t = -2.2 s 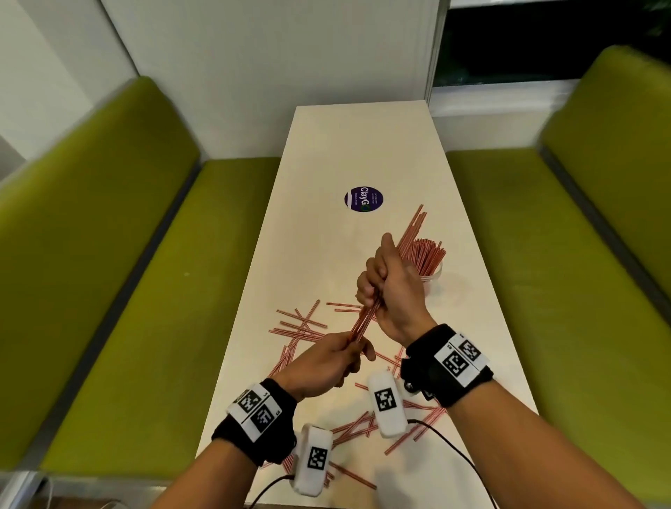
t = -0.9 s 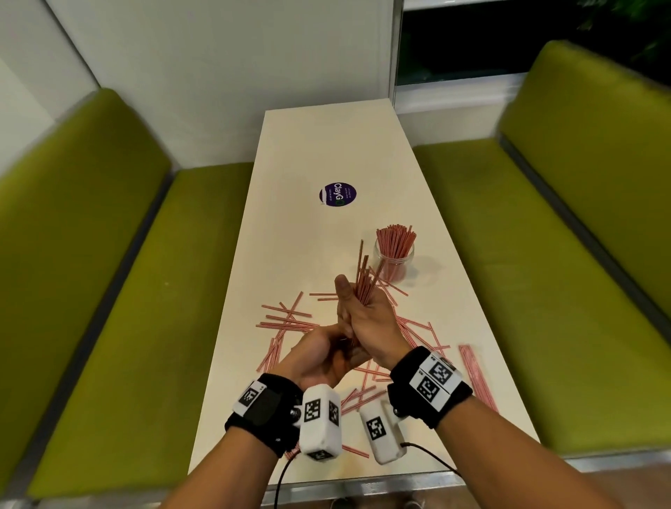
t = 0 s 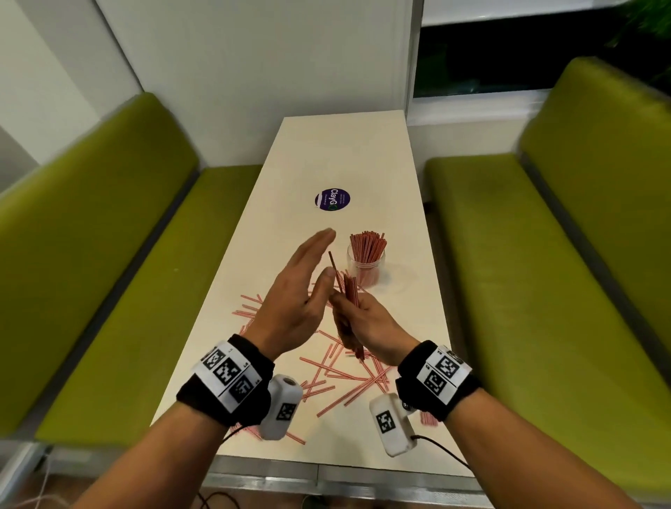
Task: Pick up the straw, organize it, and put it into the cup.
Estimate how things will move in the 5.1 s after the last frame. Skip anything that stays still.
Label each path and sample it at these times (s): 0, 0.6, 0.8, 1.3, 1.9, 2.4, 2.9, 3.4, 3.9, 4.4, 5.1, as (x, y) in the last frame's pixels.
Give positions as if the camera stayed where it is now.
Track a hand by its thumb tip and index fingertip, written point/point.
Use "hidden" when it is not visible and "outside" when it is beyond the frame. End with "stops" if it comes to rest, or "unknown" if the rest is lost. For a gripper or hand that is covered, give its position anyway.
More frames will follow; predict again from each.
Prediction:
bunch of red straws: (351, 306) (352, 314) (339, 307) (364, 254) (374, 236) (373, 236) (368, 243) hidden hidden hidden hidden
bunch of red straws: hidden hidden hidden hidden (245, 418) (248, 419) (247, 416) (249, 379) (283, 315) (318, 315) (326, 337)
left hand: (330, 268)/(336, 232) (313, 296)/(316, 274) (312, 331)/(332, 339) (278, 343)/(291, 346) (235, 426)/(257, 388) (236, 418)/(243, 409) (228, 415)/(239, 410) (242, 385)/(249, 377) (272, 324)/(282, 318) (265, 356)/(256, 359) (256, 366)/(253, 365)
right hand: (330, 288)/(345, 322) (338, 272)/(347, 311) (329, 270)/(332, 309) (368, 223)/(344, 248) (383, 212)/(363, 218) (379, 212)/(356, 230) (358, 232)/(368, 226) (315, 267)/(325, 255) (267, 312)/(262, 309) (319, 296)/(305, 307) (315, 319)/(309, 330)

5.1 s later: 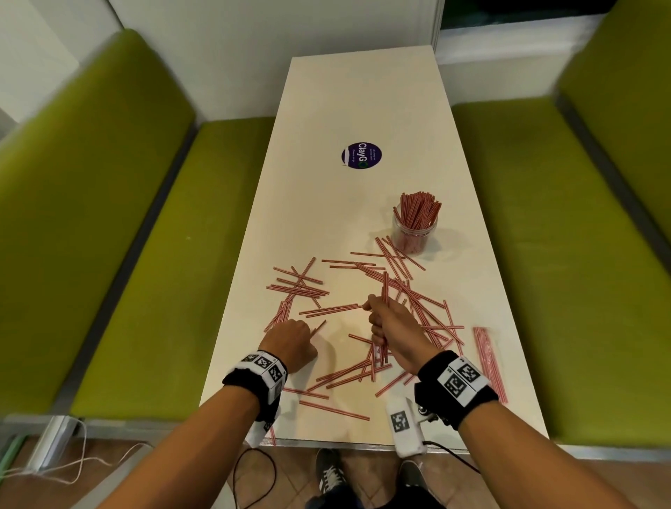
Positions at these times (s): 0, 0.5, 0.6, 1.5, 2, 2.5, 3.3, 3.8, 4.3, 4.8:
bunch of red straws: (385, 315) (375, 322) (373, 323) (355, 326) (402, 312) (437, 331) (406, 334) (401, 328) (402, 314) (410, 315)
left hand: (303, 345)/(299, 343) (305, 343)/(302, 343) (306, 341)/(302, 342) (351, 315)/(347, 310) (385, 337)/(361, 289) (366, 362)/(358, 356) (360, 339)/(358, 342) (357, 324)/(355, 326) (396, 293)/(392, 294) (401, 278)/(414, 254)
right hand: (371, 296)/(364, 308) (362, 307)/(356, 318) (359, 307)/(353, 318) (351, 296)/(339, 317) (394, 292)/(388, 315) (423, 311)/(419, 322) (384, 307)/(380, 326) (392, 323)/(391, 319) (394, 303)/(382, 303) (402, 288)/(401, 310)

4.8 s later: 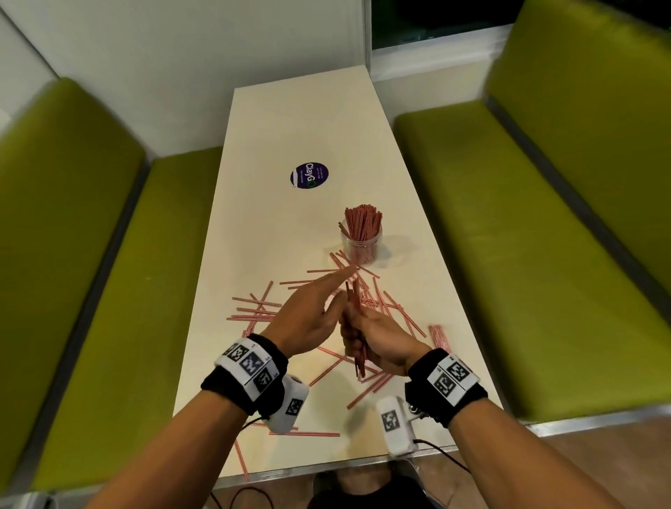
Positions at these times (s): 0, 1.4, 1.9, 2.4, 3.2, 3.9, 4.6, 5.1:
bunch of red straws: hidden hidden hidden hidden (266, 412) (277, 407) (278, 362) (267, 298)

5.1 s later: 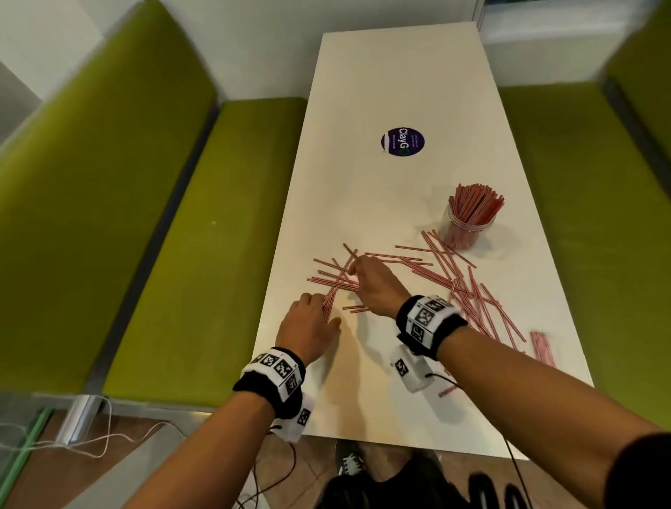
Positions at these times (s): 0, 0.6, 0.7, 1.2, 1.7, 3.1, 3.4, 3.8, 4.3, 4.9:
bunch of red straws: (362, 269) (342, 272) (342, 274) (366, 266) (362, 299) (380, 311) (380, 313) (385, 313) (421, 277) (435, 299)
left hand: (339, 318)/(323, 301) (317, 313)/(313, 319) (313, 312)/(313, 316) (323, 323)/(314, 333) (355, 298)/(358, 301) (312, 335)/(303, 339) (313, 334)/(302, 338) (325, 289)/(320, 289) (349, 283)/(341, 285) (379, 290)/(375, 303)
right hand: (360, 276)/(352, 272) (343, 277)/(343, 271) (347, 277)/(344, 272) (365, 273)/(359, 274) (346, 275)/(342, 297) (387, 311)/(379, 304) (385, 309)/(380, 305) (385, 313)/(384, 307) (422, 287)/(412, 289) (423, 282)/(419, 283)

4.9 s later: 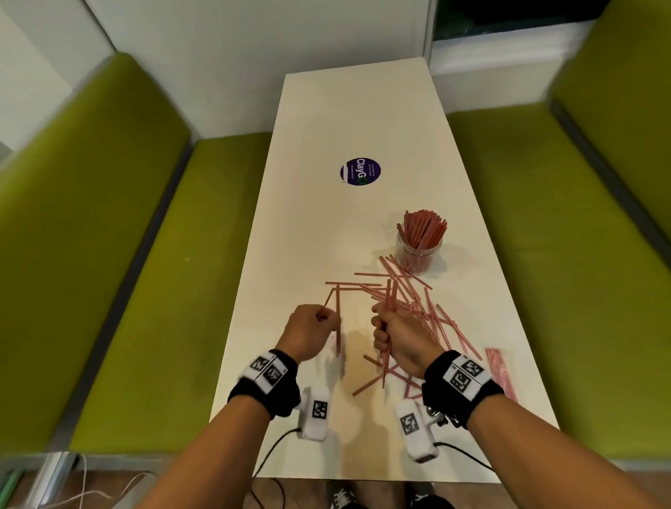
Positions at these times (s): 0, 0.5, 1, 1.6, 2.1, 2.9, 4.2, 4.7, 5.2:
bunch of red straws: (389, 325) (394, 316) (405, 310) (399, 312) (409, 337) hidden hidden hidden hidden
left hand: (336, 320)/(333, 333) (386, 321)/(389, 317) (372, 344)/(390, 354) (379, 344)/(393, 343) (407, 307)/(424, 274) unknown
right hand: (377, 309)/(372, 310) (387, 305)/(371, 310) (399, 292)/(387, 298) (381, 294)/(385, 322) (387, 306)/(401, 334) unknown

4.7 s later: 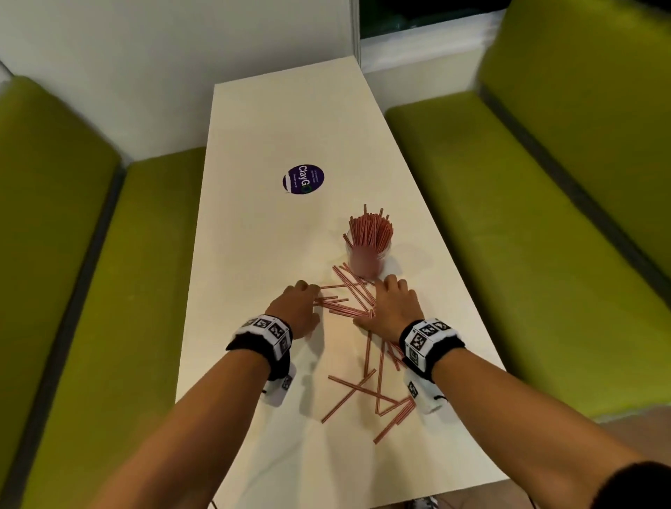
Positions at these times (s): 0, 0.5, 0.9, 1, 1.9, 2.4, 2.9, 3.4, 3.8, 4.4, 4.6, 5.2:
bunch of red straws: (390, 341) (390, 341) (390, 341) (390, 341) (401, 356) (398, 357) (412, 360) (395, 350) (383, 354) (401, 337) (403, 320) (399, 332)
left hand: (313, 316)/(316, 294) (314, 336)/(322, 334) (318, 307)/(349, 283) (322, 307)/(359, 293) (298, 336)/(287, 332) (294, 353)/(288, 345) (290, 357)/(277, 356) (363, 340)/(353, 346) (378, 344)/(368, 354) (388, 333)/(391, 331) (369, 352)/(371, 367) (377, 357)/(394, 353)
right hand: (352, 318)/(374, 282) (352, 324)/(348, 312) (369, 340)/(370, 296) (381, 353)/(384, 297) (400, 360)/(414, 358) (398, 360)/(406, 353) (411, 360)/(412, 367) (390, 352)/(381, 344) (383, 360)/(368, 337) (394, 319)/(384, 319) (395, 310)/(390, 299) (381, 323)/(376, 322)

